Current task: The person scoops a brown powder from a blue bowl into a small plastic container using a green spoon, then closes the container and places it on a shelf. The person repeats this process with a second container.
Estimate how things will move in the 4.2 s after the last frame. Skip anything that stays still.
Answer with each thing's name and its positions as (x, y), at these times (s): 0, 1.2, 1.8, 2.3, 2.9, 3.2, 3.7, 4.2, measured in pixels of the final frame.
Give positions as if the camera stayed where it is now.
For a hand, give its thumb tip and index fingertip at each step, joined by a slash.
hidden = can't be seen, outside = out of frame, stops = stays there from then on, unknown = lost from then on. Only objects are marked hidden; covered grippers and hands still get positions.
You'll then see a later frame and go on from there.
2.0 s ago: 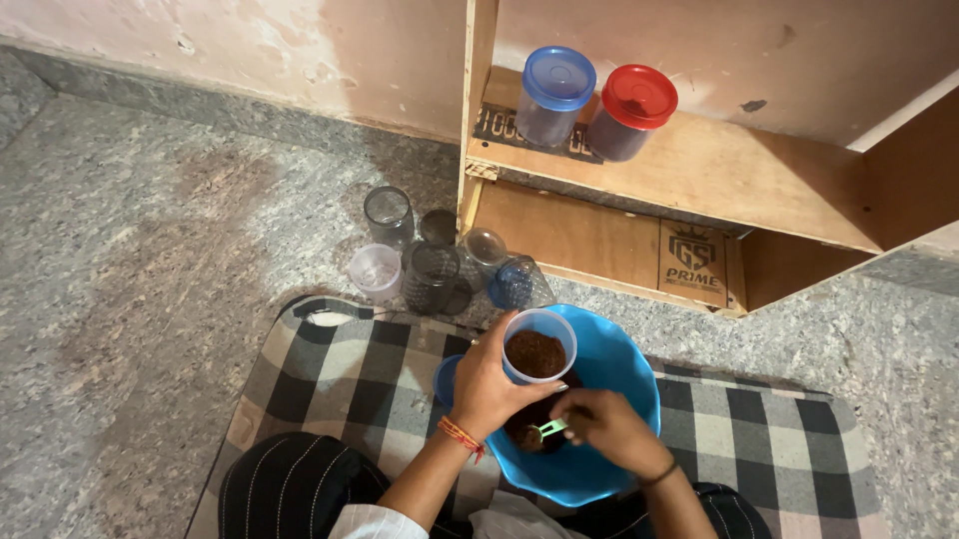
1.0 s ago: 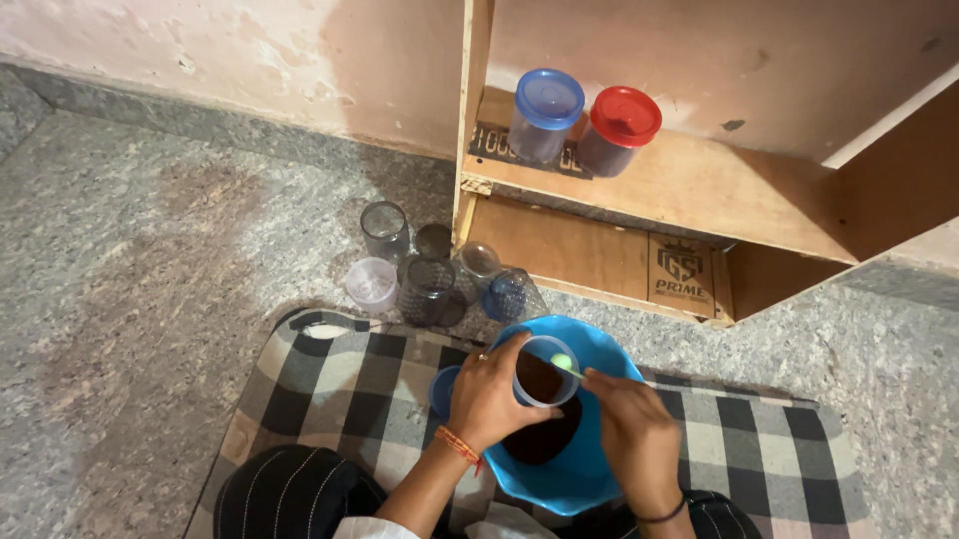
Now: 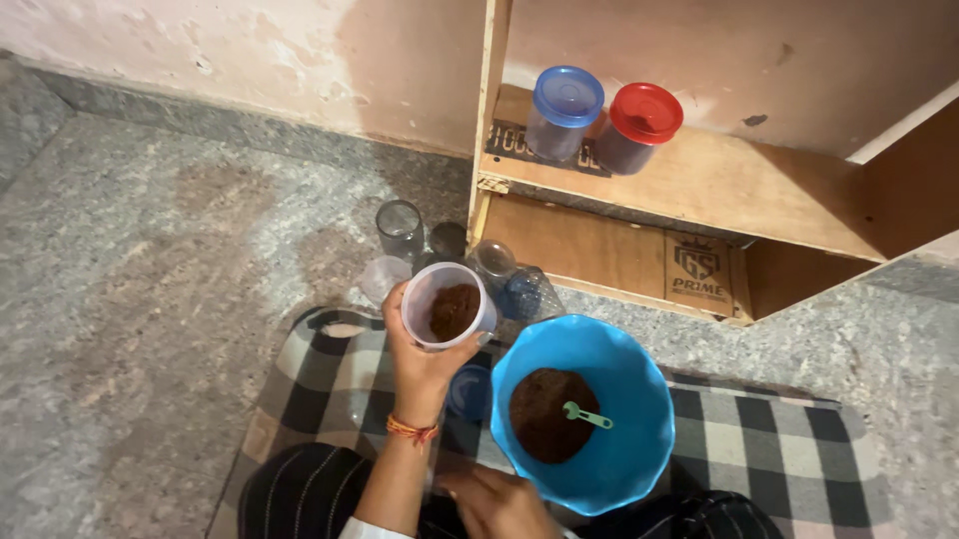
clear plastic container: (448, 307) (494, 317) (556, 387) (559, 390) (557, 390) (556, 392) stops
blue plastic lid: (470, 392) outside (592, 399) (592, 401) (587, 397) (583, 397) (579, 400) (572, 398)
left hand: (483, 336)/(417, 279) (536, 349)/(471, 292) (575, 416)/(554, 345) (578, 424)/(562, 347) (575, 426)/(559, 349) (574, 429)/(559, 353) (571, 432)/(556, 354) (570, 435)/(550, 357)
right hand: (466, 493)/(455, 483) outside/(529, 490) (566, 418)/(577, 349) (572, 425)/(579, 365) (573, 428)/(573, 371) (571, 429)/(570, 371) (567, 431)/(570, 374) (566, 438)/(561, 364)

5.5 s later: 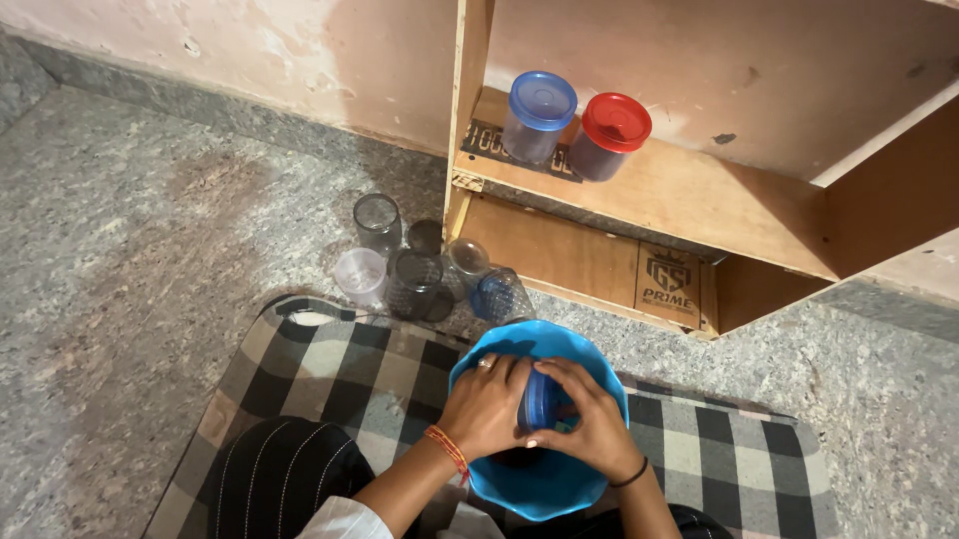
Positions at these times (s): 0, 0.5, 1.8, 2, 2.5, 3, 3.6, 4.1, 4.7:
blue plastic lid: (541, 400) (539, 390) (548, 398) (543, 369) (535, 366) (534, 362) (530, 364) (530, 368) (524, 358)
left hand: (536, 436)/(526, 360) (529, 420)/(527, 355) (551, 436)/(535, 359) (544, 403)/(530, 338) (511, 357)/(533, 348) (505, 355)/(531, 347) (520, 366)/(525, 347) (511, 375)/(536, 354) (507, 352)/(526, 351)
right hand: (527, 440)/(540, 364) (534, 411)/(550, 354) (549, 431)/(552, 366) (553, 435)/(555, 358) (508, 441)/(562, 350) (506, 441)/(566, 343) (517, 435)/(549, 359) (510, 438)/(559, 351) (512, 431)/(555, 347)

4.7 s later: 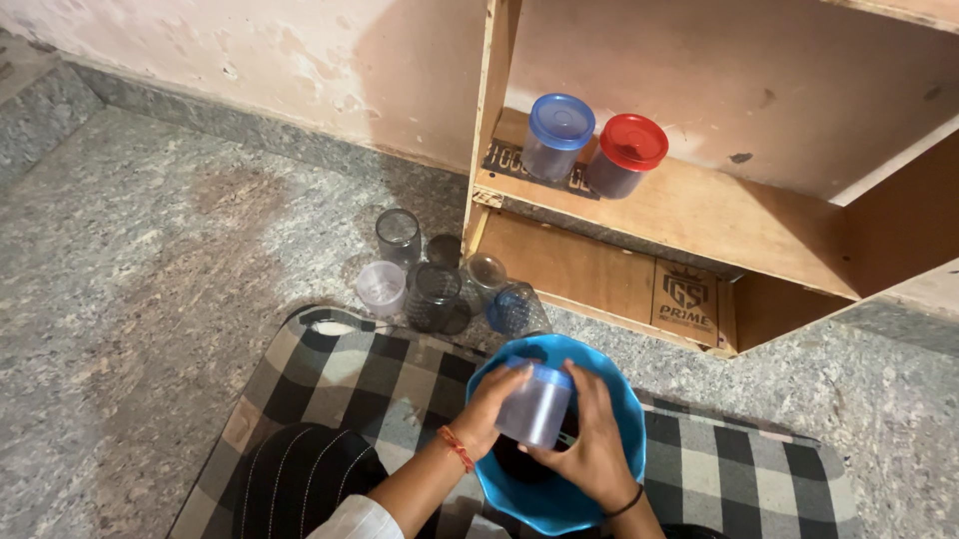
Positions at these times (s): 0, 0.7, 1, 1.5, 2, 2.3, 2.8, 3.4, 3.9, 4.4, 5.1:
clear plastic container: (533, 407) (539, 404) (551, 399) (552, 402) (556, 398) (557, 399) (558, 406) (556, 402) (560, 408) (560, 413) (561, 421)
blue plastic lid: (541, 373) (543, 371) (563, 385) (560, 397) (567, 392) (571, 393) (576, 404) (575, 399) (577, 406) (578, 411) (580, 417)
left hand: (524, 367)/(543, 367) (538, 384)/(542, 352) (557, 426)/(550, 348) (547, 408)/(552, 364) (562, 438)/(557, 359) (570, 445)/(558, 361) (572, 451)/(560, 367) (571, 439)/(552, 363) (569, 453)/(560, 369) (569, 457)/(565, 372) (568, 467)/(565, 378)
right hand: (528, 446)/(572, 363) (536, 448)/(573, 361) (542, 434)/(589, 355) (537, 441)/(585, 362) (570, 440)/(589, 356) (560, 436)/(585, 361) (564, 448)/(604, 357) (552, 440)/(613, 358) (558, 456)/(640, 361) (559, 456)/(635, 365) (554, 456)/(613, 373)

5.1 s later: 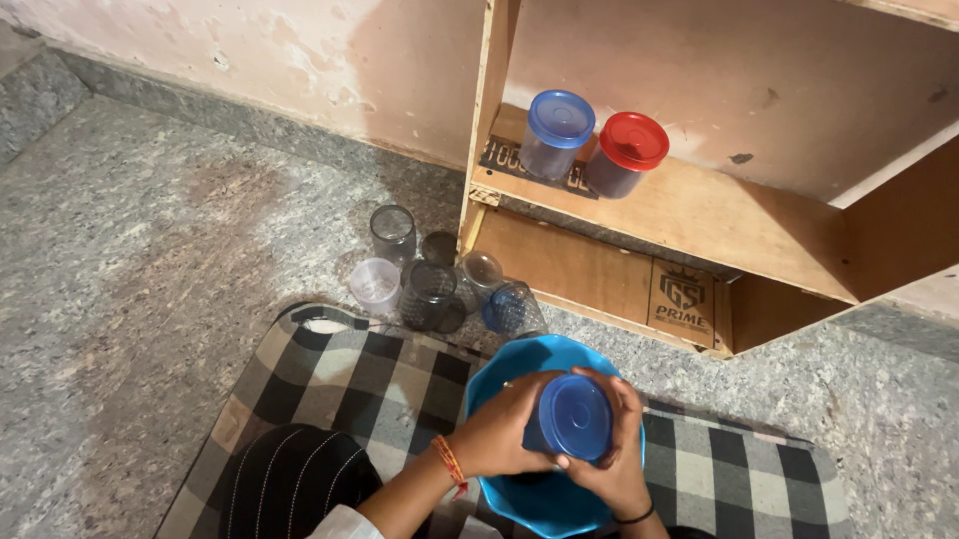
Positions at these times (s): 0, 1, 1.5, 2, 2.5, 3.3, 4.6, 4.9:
clear plastic container: (557, 421) (552, 397) (567, 393) (568, 388) (695, 231) (690, 178) stops
blue plastic lid: (577, 418) (566, 385) (579, 403) (581, 386) (724, 229) (703, 159) stops
small green spoon: hidden hidden hidden hidden (562, 430) (562, 430) (551, 430) (539, 429)
left hand: (564, 467)/(563, 377) (564, 433)/(543, 356) (548, 421)/(552, 353) (555, 420)/(546, 349) (537, 398)/(530, 340) (532, 409)/(526, 357) (385, 308)/(347, 259) (378, 326)/(343, 284)
right hand: (550, 456)/(611, 373) (545, 428)/(624, 353) (542, 427)/(602, 361) (545, 418)/(601, 355) (668, 251)/(740, 228) (664, 193)/(737, 165) (561, 459)/(568, 455) (552, 445)/(560, 442)

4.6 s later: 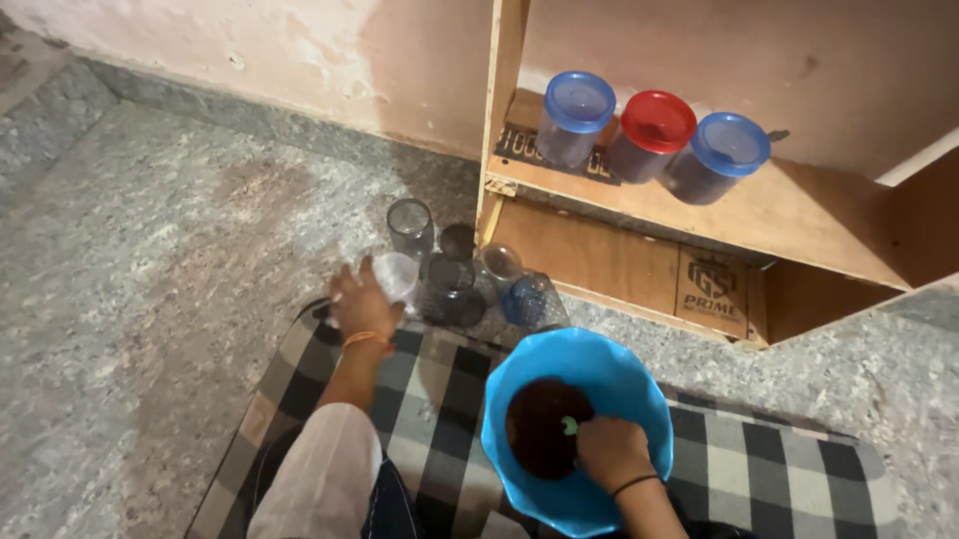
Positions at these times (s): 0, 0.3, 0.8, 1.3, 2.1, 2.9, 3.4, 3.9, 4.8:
small green spoon: (572, 427) (560, 425) (563, 402) (555, 406) hidden hidden (541, 419) (585, 424) (589, 384)
clear plastic container: (394, 279) (388, 291) (381, 281) (543, 339) (558, 366) (541, 353) (537, 351) (539, 355) (553, 384)
left hand: (403, 307)/(365, 260) (397, 325)/(362, 285) (394, 290)/(369, 293) (556, 379)/(523, 292) (572, 402)/(546, 329) (555, 383)/(520, 313) (554, 383)/(518, 315) (555, 391)/(519, 318) (553, 430)/(546, 348)
right hand: (583, 456)/(590, 452) (574, 441)/(582, 439) (581, 430)/(576, 431) (572, 428)/(570, 430) (574, 422)/(574, 429) (533, 422)/(523, 412) (552, 417)/(540, 414) (604, 419)/(599, 406) (610, 398)/(609, 385)

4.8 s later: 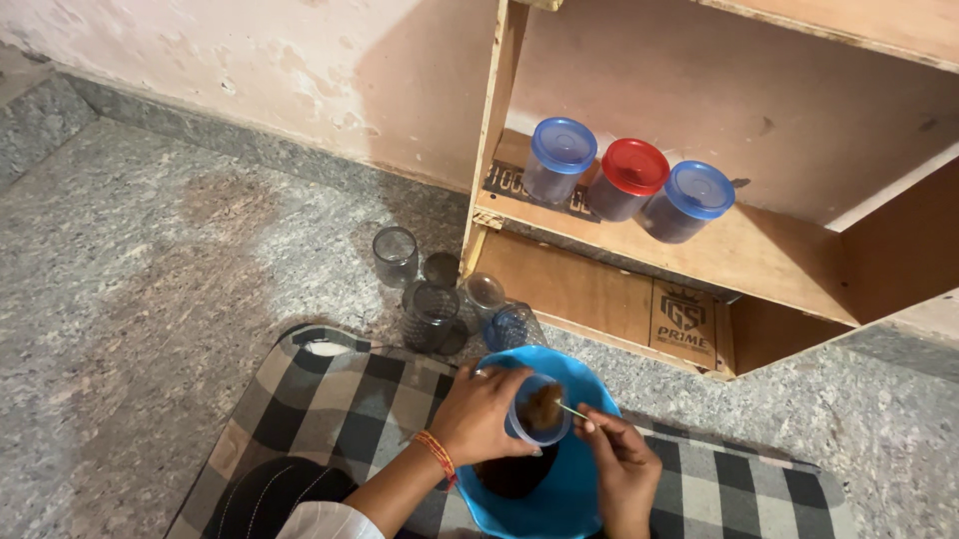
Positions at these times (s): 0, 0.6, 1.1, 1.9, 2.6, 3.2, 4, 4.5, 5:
small green spoon: (569, 410) (588, 419) (548, 451) (507, 461) (496, 462) (499, 467) (496, 466) (497, 464) (559, 463)
clear plastic container: (536, 410) (530, 395) (530, 389) stops
left hand: (535, 456)/(529, 374) (533, 437)/(518, 352) (534, 430)/(515, 349) (536, 424)/(511, 345) (538, 427)/(513, 348) (537, 430)/(512, 349) (540, 429)/(513, 349) (539, 424)/(513, 350) (537, 426)/(505, 343)
right hand: (590, 425)/(589, 411) (612, 432)/(622, 419) (561, 451)/(554, 440) (510, 458)/(504, 455) (515, 459)/(502, 459) (519, 464)/(506, 456) (520, 468)/(505, 460) (521, 461)/(507, 460) (587, 453)/(569, 455)

